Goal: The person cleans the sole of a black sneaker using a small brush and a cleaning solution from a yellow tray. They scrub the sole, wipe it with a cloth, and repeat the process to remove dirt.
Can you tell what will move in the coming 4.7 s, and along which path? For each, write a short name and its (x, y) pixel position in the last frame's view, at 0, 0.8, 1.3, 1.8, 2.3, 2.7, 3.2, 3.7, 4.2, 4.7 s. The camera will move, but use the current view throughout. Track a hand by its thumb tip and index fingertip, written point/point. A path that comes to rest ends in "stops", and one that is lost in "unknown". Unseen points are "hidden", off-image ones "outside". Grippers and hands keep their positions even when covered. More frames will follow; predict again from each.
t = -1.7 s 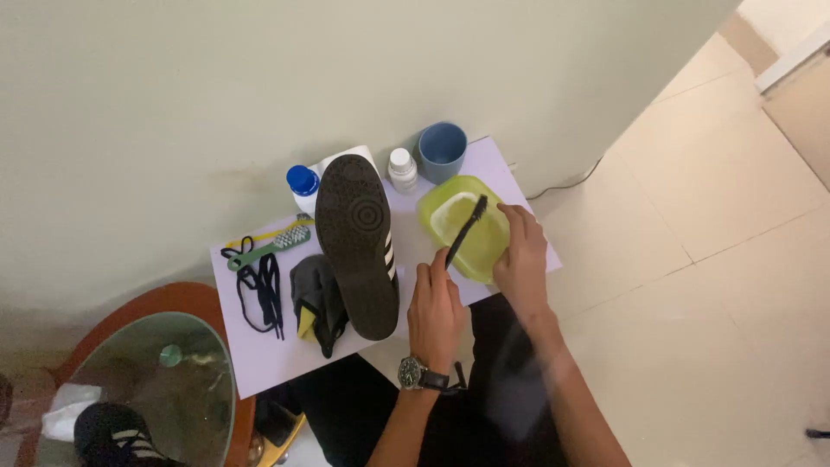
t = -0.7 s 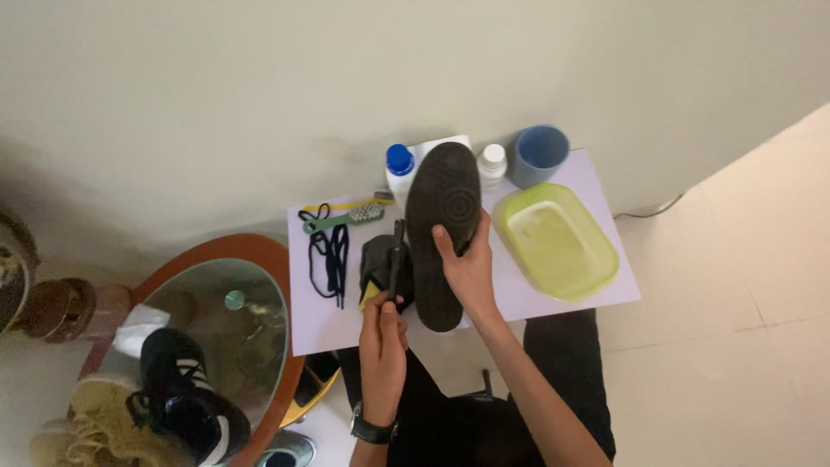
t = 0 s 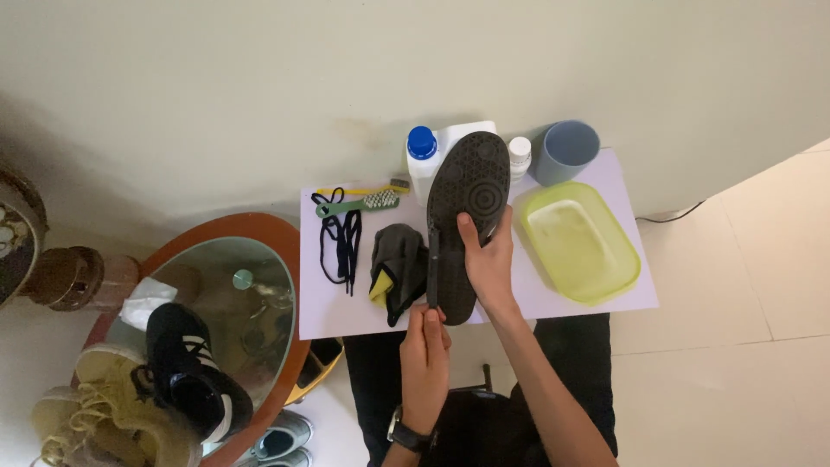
small black brush: (433, 275) (435, 257) (435, 260) (433, 265) (431, 266) (435, 245) (434, 244) (435, 243) (437, 237) (439, 234)
left hand: (431, 314)/(447, 326) (436, 289)/(453, 305) (433, 293)/(449, 313) (429, 299)/(442, 322) (426, 300)/(440, 322) (427, 280)/(445, 297) (429, 281)/(444, 297) (430, 280)/(446, 297) (425, 273)/(442, 293) (426, 270)/(444, 290)
right hand: (464, 214)/(478, 200) (470, 211)/(485, 194) (472, 210)/(486, 190) (474, 210)/(489, 188) (474, 209)/(486, 192) (476, 210)/(487, 193) (476, 210)/(489, 191) (475, 210)/(489, 190) (476, 206)/(507, 183) (474, 203)/(513, 188)

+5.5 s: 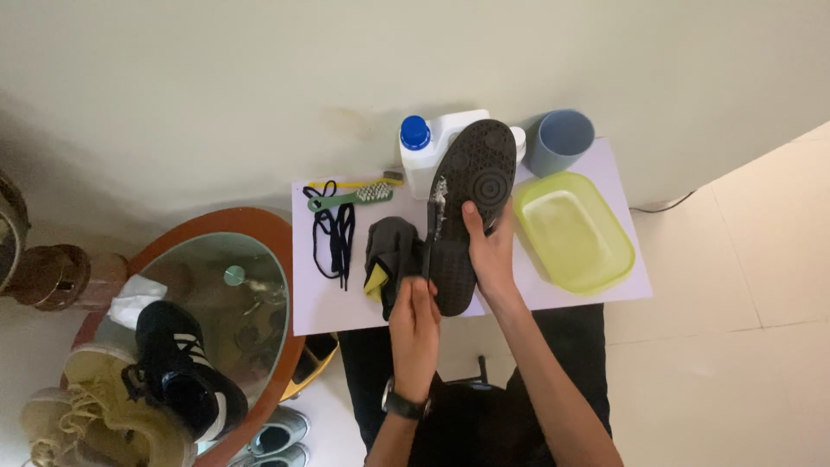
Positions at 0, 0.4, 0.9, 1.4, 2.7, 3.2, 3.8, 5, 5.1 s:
black sneaker with white stripes: (464, 217) (464, 216) (464, 215) (464, 216) (467, 216) (466, 216) (466, 221) (440, 216) (440, 214)
small black brush: (428, 248) (426, 263) (425, 261) (425, 262) (431, 216) (430, 232) (430, 295) (468, 298) (469, 298)
left hand: (420, 285)/(438, 301) (418, 297)/(437, 314) (419, 296)/(437, 311) (412, 294)/(432, 315) (422, 254)/(437, 273) (420, 268)/(436, 285) (422, 321)/(435, 348) (441, 331)/(456, 345) (441, 330)/(457, 343)
right hand: (469, 201)/(486, 179) (469, 201)/(486, 174) (468, 200)/(486, 175) (467, 195)/(502, 175) (469, 201)/(485, 177) (470, 200)/(486, 176) (472, 200)/(493, 176) (452, 194)/(475, 157) (452, 193)/(478, 156)

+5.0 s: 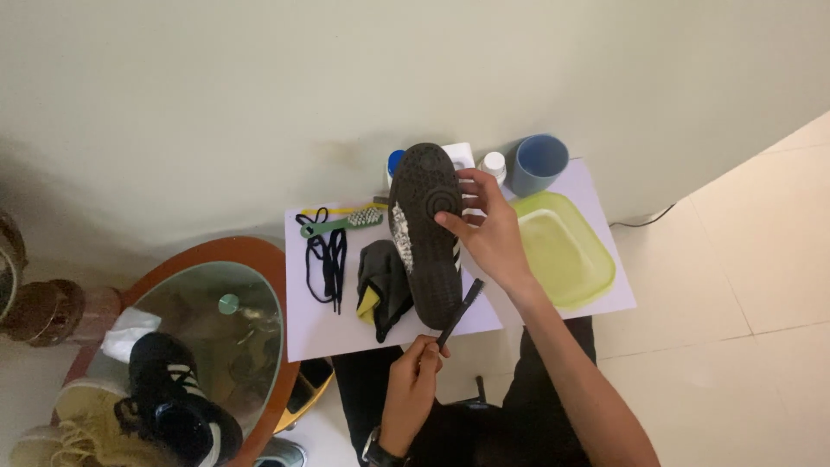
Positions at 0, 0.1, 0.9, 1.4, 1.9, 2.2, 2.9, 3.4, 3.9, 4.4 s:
small black brush: (459, 314) (460, 313) (510, 285) (562, 268) (550, 278) stops
grey and yellow cloth: (383, 287) (383, 287) (383, 287) (383, 287) (383, 287) (386, 272) (409, 241) (407, 268) (406, 270) (396, 240)
left hand: (433, 346)/(448, 359) (433, 345)/(449, 357) (506, 318)/(502, 300) (561, 273)/(551, 272) (382, 264)/(388, 252) (398, 276)/(369, 238) (405, 256)/(406, 221) (406, 267)/(397, 238) (406, 271)/(398, 248) (395, 249)/(394, 209)
right hand: (436, 213)/(456, 179) (436, 213)/(459, 177) (593, 234)/(589, 220) (593, 257)/(590, 235) (475, 273)/(471, 252) (425, 226)/(466, 194) (443, 222)/(436, 208) stops

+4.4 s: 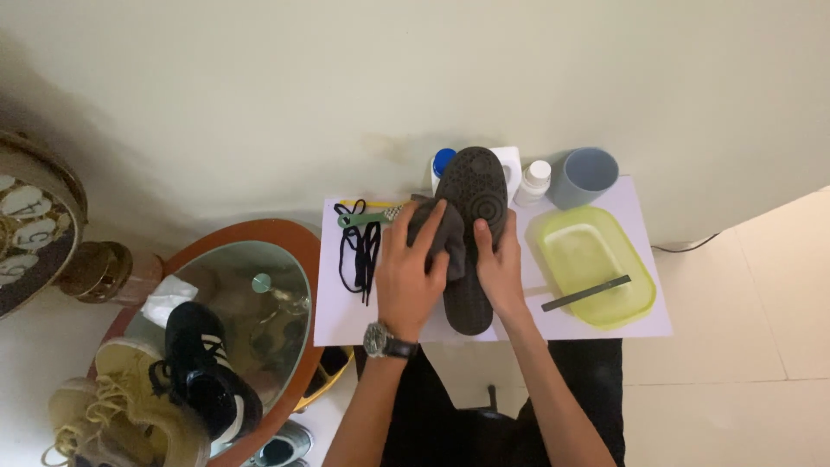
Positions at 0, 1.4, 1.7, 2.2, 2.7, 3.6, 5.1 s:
grey and yellow cloth: (440, 235) (435, 284) (450, 240) (454, 283) (425, 309) (439, 266) (424, 269)
left hand: (437, 244)/(442, 205) (420, 264)/(428, 229) (447, 238)/(446, 197) (453, 271)/(450, 235) (424, 286)/(428, 271) (442, 244)/(444, 240) (429, 244)/(426, 229)
right hand: (483, 219)/(479, 208) (489, 221)/(486, 208) (486, 219)/(480, 207) (486, 221)/(482, 211) (489, 222)/(485, 207) (494, 219)/(498, 200) (491, 223)/(490, 206)

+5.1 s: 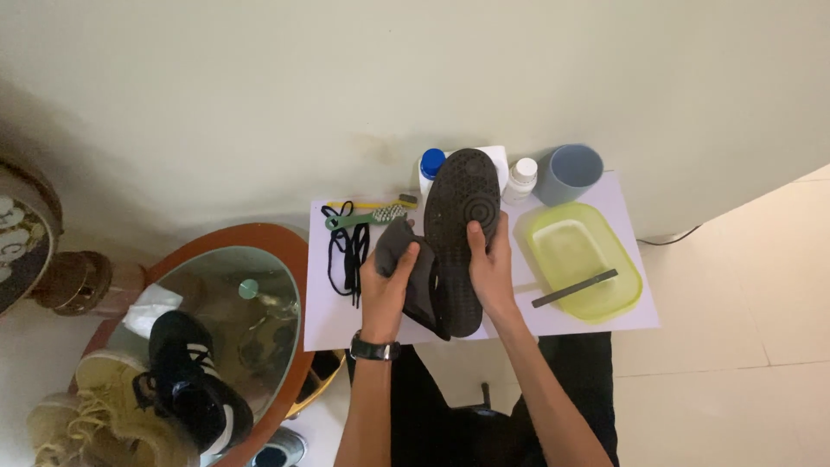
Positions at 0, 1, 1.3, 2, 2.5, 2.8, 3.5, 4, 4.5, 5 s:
black sneaker with white stripes: (460, 240) (465, 241) (464, 242) (464, 261) (489, 298) (544, 317) (626, 345) (624, 343) (626, 342) (597, 339)
small black brush: (575, 288) (575, 288) (575, 288) (575, 288) (575, 288) (575, 288) (552, 262) (530, 237) (519, 245) (513, 226)
grey and yellow cloth: (412, 270) (420, 243) (426, 231) (416, 272) stops
left hand: (417, 244)/(414, 230) (437, 214)/(412, 197) (439, 206)/(421, 190) (402, 237)/(407, 217) (403, 220)/(453, 204) (530, 234)/(534, 238) (542, 262)/(551, 257) (520, 246)/(531, 237) (509, 258)/(520, 250) (499, 246)/(512, 243)
right hand: (478, 222)/(477, 205) (477, 211)/(501, 200) (478, 221)/(472, 207) (482, 232)/(482, 210) (508, 278)/(516, 249) (565, 289)/(584, 264) (656, 298)/(658, 288) (661, 290)/(656, 280) (658, 281)/(667, 285) (635, 288)/(636, 269)

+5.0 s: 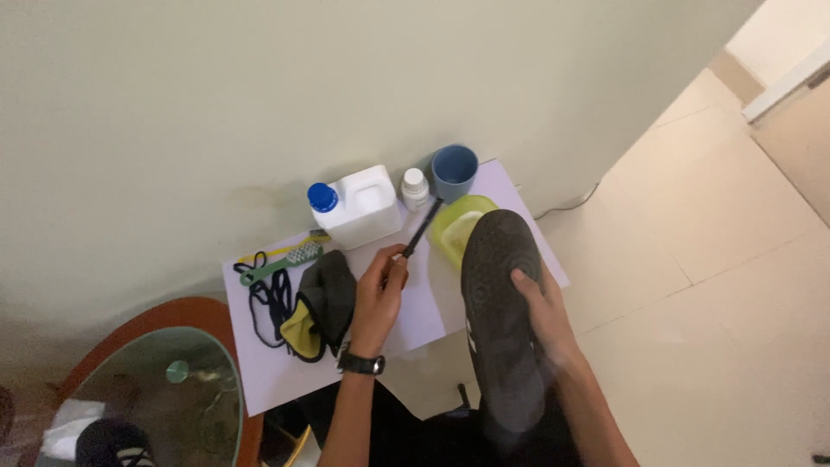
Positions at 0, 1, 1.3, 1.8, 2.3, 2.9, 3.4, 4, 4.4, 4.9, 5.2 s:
black sneaker with white stripes: (503, 317) (378, 283) stops
small black brush: (419, 233) (330, 255) (330, 256) (340, 258) (329, 257) (344, 265) (340, 253) (348, 261) (349, 264) (341, 252) (339, 251)
left hand: (398, 258)/(411, 252) (307, 254)/(300, 273) (309, 256)/(300, 277) (317, 257)/(312, 281) (306, 257)/(301, 285) (320, 263)/(314, 294) (311, 255)/(304, 285) (326, 261)/(316, 299) (329, 267)/(315, 311) (318, 256)/(306, 298) (315, 257)/(302, 303)
right hand: (513, 263)/(523, 243) (386, 251)/(394, 209) (386, 252)/(392, 210) (382, 252)/(388, 211) (389, 253)/(393, 212) (389, 253)/(395, 211) (396, 248)/(395, 210) (388, 250)/(392, 211) stops

